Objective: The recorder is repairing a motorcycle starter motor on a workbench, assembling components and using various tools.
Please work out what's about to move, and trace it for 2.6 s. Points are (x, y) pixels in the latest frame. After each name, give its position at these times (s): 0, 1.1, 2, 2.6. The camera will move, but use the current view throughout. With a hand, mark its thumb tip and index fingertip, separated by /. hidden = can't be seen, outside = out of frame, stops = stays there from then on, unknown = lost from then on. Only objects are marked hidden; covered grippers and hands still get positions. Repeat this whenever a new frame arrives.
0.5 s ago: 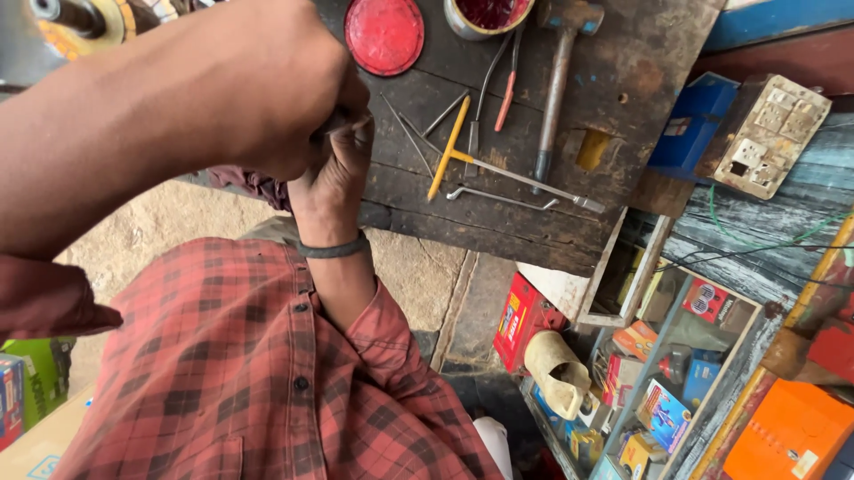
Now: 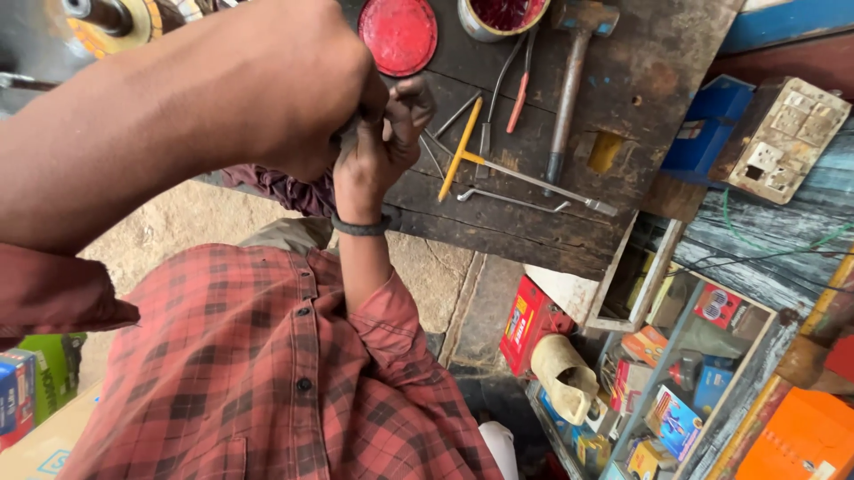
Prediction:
dark cylindrical metal starter motor part: (342, 133) (340, 103) (319, 86) (331, 100)
left hand: (308, 139)/(339, 114) (291, 130)/(311, 92) (294, 114)/(336, 78) (300, 112)/(333, 82)
right hand: (357, 108)/(368, 101) (397, 124)/(402, 109) (371, 121)/(371, 106) (363, 98)/(356, 98)

